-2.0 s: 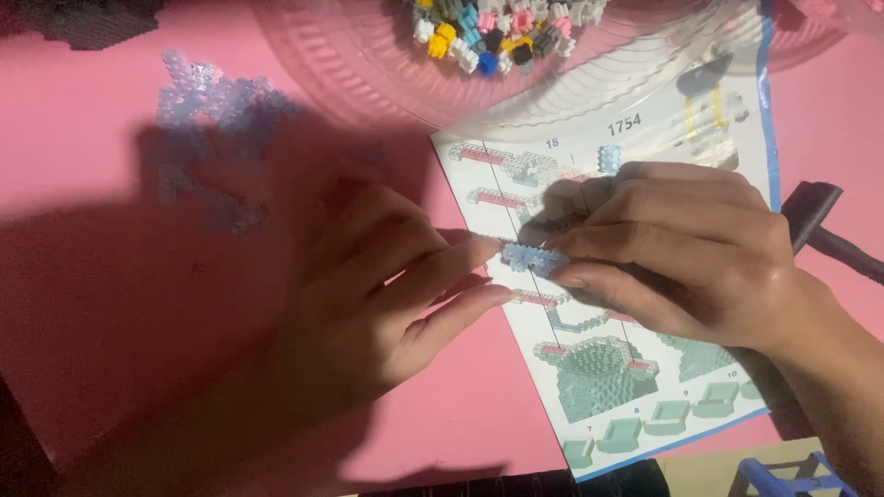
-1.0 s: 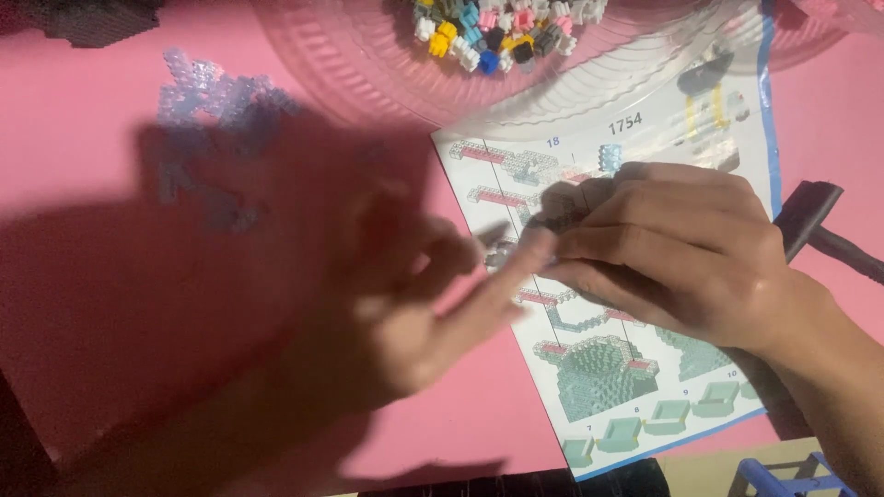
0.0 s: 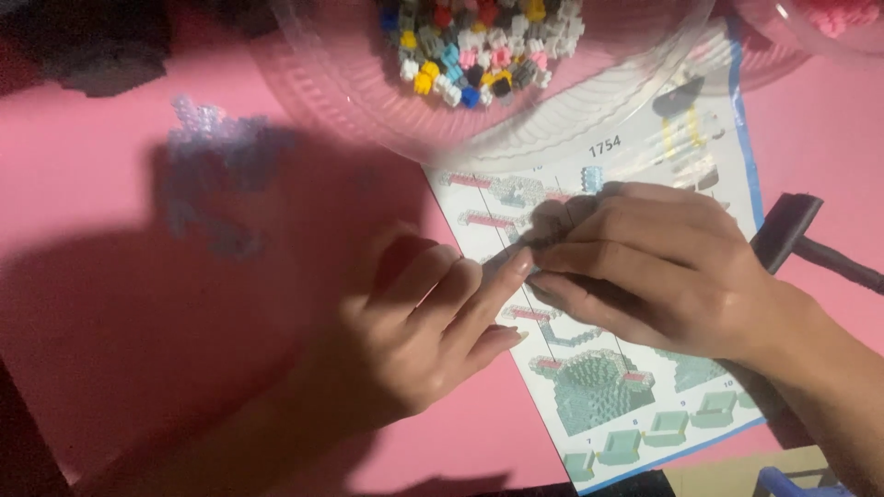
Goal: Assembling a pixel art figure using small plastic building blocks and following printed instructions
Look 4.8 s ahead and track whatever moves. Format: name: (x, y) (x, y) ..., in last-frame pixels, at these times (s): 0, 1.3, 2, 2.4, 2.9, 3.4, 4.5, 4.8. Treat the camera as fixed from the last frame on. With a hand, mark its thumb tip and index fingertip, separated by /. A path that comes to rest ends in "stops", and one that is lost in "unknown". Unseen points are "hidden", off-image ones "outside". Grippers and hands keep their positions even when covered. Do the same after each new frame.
translucent lavender block assembly: (532, 269) (530, 201) (526, 218) stops
left hand: (530, 330)/(519, 253) (521, 328)/(505, 288) (511, 332)/(493, 301) (509, 334)/(487, 308) (506, 340)/(469, 324) (535, 372)/(518, 242) (509, 313)/(516, 273) (483, 293)/(493, 293)
right hand: (530, 284)/(545, 260) (554, 229)/(586, 220) outside outside outside (583, 316)/(547, 265) (585, 300)/(560, 261) (583, 284)/(563, 223)

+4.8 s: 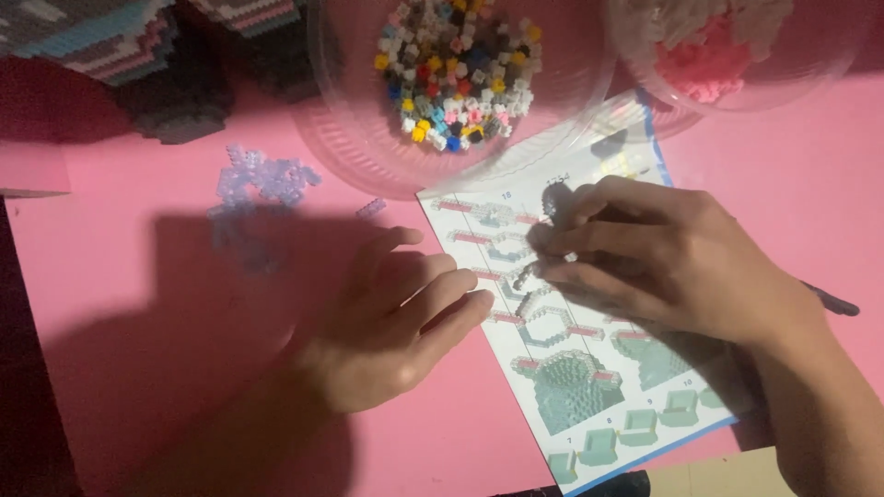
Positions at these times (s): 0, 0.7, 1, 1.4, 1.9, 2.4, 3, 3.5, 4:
small white building block: hidden hidden (474, 283) (478, 294) (476, 296) (474, 300) (480, 303) stops
small white building block: hidden hidden hidden hidden hidden (516, 286) (508, 293) (513, 290) (497, 296)
left hand: (474, 296)/(481, 291) (474, 301)/(486, 266) (480, 294)/(447, 296) (484, 292)/(485, 243) (485, 296)/(469, 268) (486, 306)/(475, 269) (488, 307)/(472, 271) (482, 309)/(471, 276) (488, 303)/(476, 274)
right hand: (551, 283)/(533, 237) (541, 311)/(522, 272) (519, 293)/(511, 263) (535, 308)/(509, 276) (487, 310)/(486, 280) (536, 313)/(507, 267) (513, 314)/(499, 277) (529, 327)/(510, 273) (495, 320)/(498, 280)

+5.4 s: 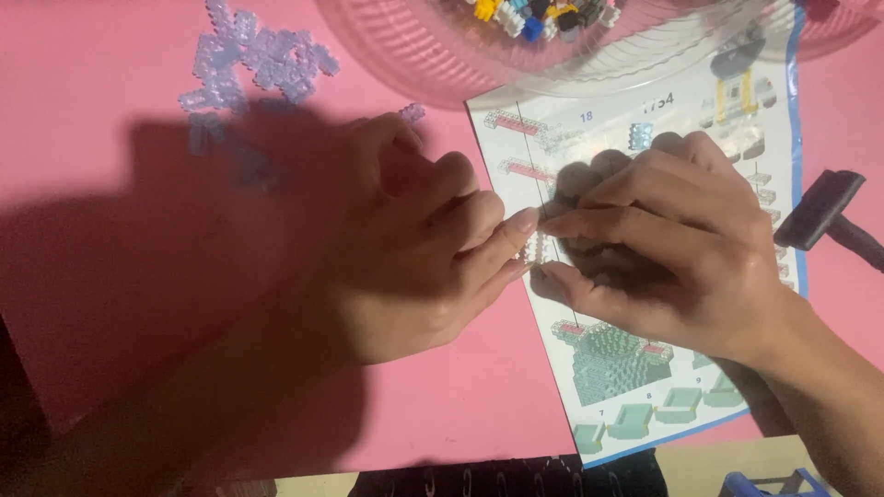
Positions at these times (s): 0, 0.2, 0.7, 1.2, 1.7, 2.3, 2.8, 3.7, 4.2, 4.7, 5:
small white building block: (528, 250) (528, 251) (527, 250) (528, 250) (525, 253) hidden hidden (577, 237) (541, 239) (565, 272) (557, 281)
small white building block: (544, 247) (545, 248) (544, 248) (543, 247) (538, 249) (560, 241) (578, 235) (684, 225) (639, 233) (578, 285) (571, 280)
left hand: (525, 245)/(530, 208) (455, 213)/(471, 164) (518, 247)/(522, 200) (521, 236)/(523, 203) (518, 226)/(487, 225) (466, 239)/(447, 264) (520, 227)/(480, 237) (571, 266)/(578, 237) (531, 256)/(554, 223) (538, 292)/(558, 246) (536, 281)/(557, 254)
right hand: (536, 265)/(558, 234) (537, 268)/(559, 234) (537, 264)/(566, 234) (535, 268)/(555, 230) (530, 274)/(551, 233) (528, 253)/(573, 258) (582, 255)/(601, 217) (671, 255)/(691, 220) (626, 261)/(643, 219) (588, 308)/(591, 265) (590, 294)/(587, 251)

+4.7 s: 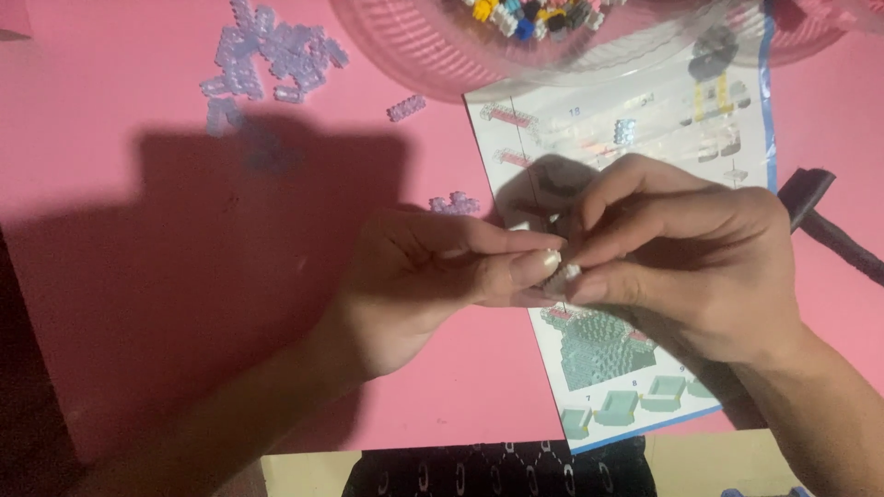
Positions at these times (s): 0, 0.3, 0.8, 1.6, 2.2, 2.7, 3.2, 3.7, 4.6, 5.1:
small white building block: (551, 260) (544, 268) (538, 280) (535, 273) (533, 275) (548, 263) (551, 269) (545, 256) (545, 252) (528, 267)
small white building block: (565, 276) (559, 273) (557, 278) (557, 270) (555, 275) (562, 263) (563, 275) (557, 260) (545, 265) (538, 269)
left hand: (526, 276)/(546, 238) (525, 266)/(545, 246) (527, 271)/(547, 256) (525, 261)/(542, 245) (527, 263)/(540, 255) (541, 280)/(541, 266) (544, 283)/(551, 263) (538, 274)/(545, 251) (537, 266)/(540, 260) (528, 248)/(532, 238)
right hand: (574, 297)/(576, 258) (576, 286)/(574, 247) (572, 284)/(568, 254) (570, 276)/(571, 248) (567, 278)/(569, 246) (567, 277)/(565, 246) (563, 293)/(569, 257) (556, 274)/(564, 240) (551, 289)/(560, 244) (535, 297)/(555, 250)

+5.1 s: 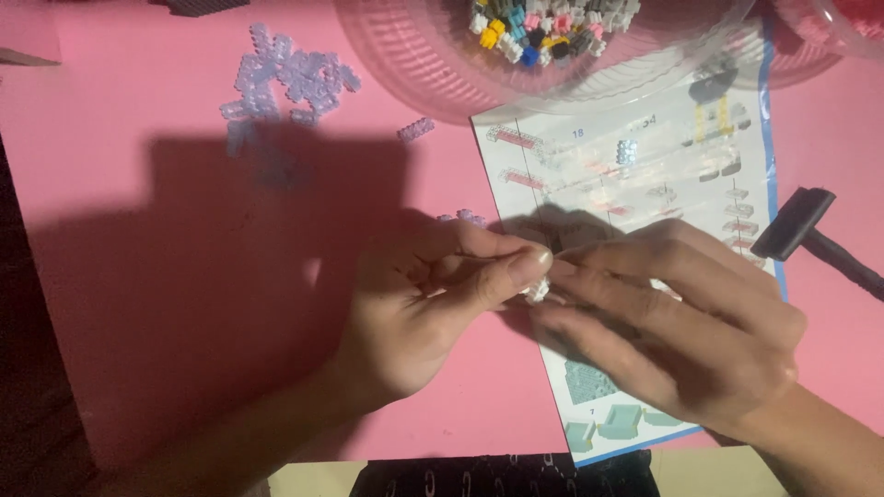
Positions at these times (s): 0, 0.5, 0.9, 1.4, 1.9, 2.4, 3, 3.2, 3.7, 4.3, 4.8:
small white building block: (533, 287) (534, 280) (535, 262) (544, 257) (545, 256) (584, 247) (587, 218) (584, 209) (589, 218) (554, 228) (565, 251)
small white building block: (543, 289) (550, 283) (553, 270) (554, 261) (561, 272) (610, 274) (627, 261) (641, 260) (628, 258) (588, 266) (579, 256)
left hand: (533, 269)/(538, 259) (528, 270)/(539, 263) (521, 264)/(538, 244) (539, 278)/(550, 236) (546, 277)/(554, 238) (581, 270)/(599, 221) (582, 230)/(595, 196) (581, 222)/(584, 184) (591, 236)/(591, 197) (548, 227)/(567, 204) (560, 247)/(568, 236)
right hand: (540, 316)/(559, 271) (540, 307)/(569, 262) (538, 289)/(574, 253) (534, 289)/(571, 249) (531, 310)/(576, 257) (594, 287)/(623, 261) (611, 269)/(638, 263) (618, 287)/(647, 231) (608, 287)/(627, 244) (580, 291)/(598, 247) (577, 282)/(592, 238)

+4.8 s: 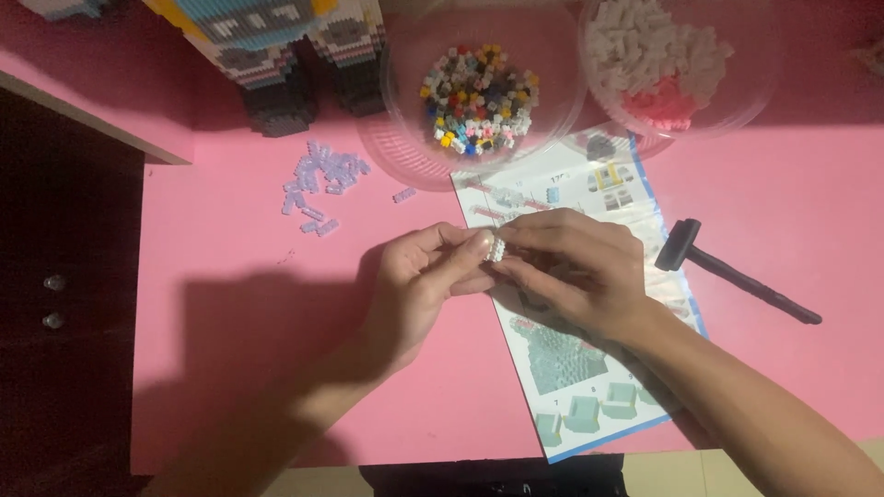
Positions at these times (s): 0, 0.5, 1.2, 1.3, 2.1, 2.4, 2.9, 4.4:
small white building block: (490, 248) (490, 249) (489, 248) (489, 248) (485, 248) (484, 248) (514, 248) (519, 244)
small white building block: (499, 250) (498, 251) (497, 251) (496, 250) (513, 243) (519, 240) (524, 247) (526, 242)
small black plastic hammer: (731, 276) (731, 276) (731, 276) (731, 276) (731, 276) (731, 276) (731, 276) (630, 264)
left hand: (482, 240)/(495, 244) (482, 238)/(494, 242) (483, 239)/(492, 245) (480, 239)/(492, 246) (491, 239)/(502, 245) (484, 256)/(482, 248) (497, 271)/(502, 243) (500, 266)/(505, 245)
right hand: (501, 268)/(504, 237) (504, 270)/(502, 237) (499, 267)/(506, 238) (500, 264)/(506, 239) (496, 263)/(515, 251) (520, 256)/(533, 227) (544, 269)/(553, 212) (677, 328)/(661, 310)

